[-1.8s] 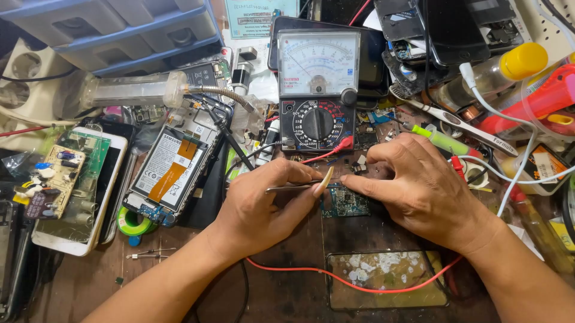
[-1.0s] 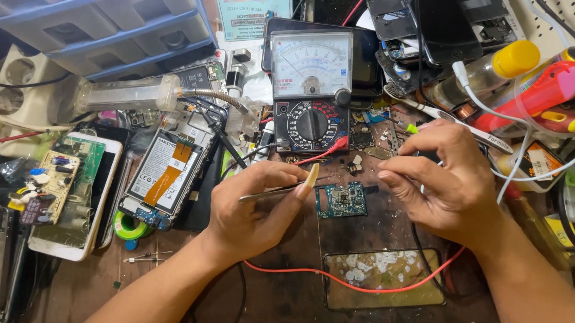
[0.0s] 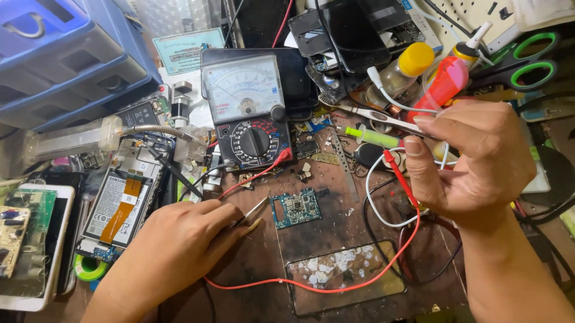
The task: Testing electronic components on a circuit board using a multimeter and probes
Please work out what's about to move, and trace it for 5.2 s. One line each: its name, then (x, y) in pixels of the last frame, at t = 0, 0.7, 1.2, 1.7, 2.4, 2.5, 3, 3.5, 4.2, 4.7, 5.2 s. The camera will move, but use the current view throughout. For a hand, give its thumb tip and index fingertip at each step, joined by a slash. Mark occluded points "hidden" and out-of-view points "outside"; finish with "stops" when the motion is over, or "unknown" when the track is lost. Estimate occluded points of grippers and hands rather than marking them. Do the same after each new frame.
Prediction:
metal tweezers: (244, 221) (243, 223) (231, 231) (231, 231) hidden hidden hidden hidden hidden hidden hidden
red multimeter probe: (402, 179) (400, 172) (397, 178) (386, 188) (352, 212) (354, 208) (351, 210) (351, 212) (346, 207) (342, 206) (341, 206)
black multimeter probe: (179, 176) (179, 176) (168, 184) (185, 196) (255, 213) (252, 209) (252, 202) stops
left hand: (244, 232)/(222, 234) (262, 222)/(236, 224) (160, 223)/(173, 183) (167, 196)/(168, 202) (248, 210)/(262, 206) (264, 210)/(261, 201) (260, 207)/(261, 196) (257, 203)/(259, 197) stops
right hand: (414, 138)/(430, 122) (398, 181)/(401, 157) (407, 164)/(387, 153) (374, 174)/(386, 158) (331, 214)/(317, 207) (334, 210)/(320, 203) (329, 211)/(319, 206) (327, 214)/(321, 211) (322, 211)/(317, 209) stops

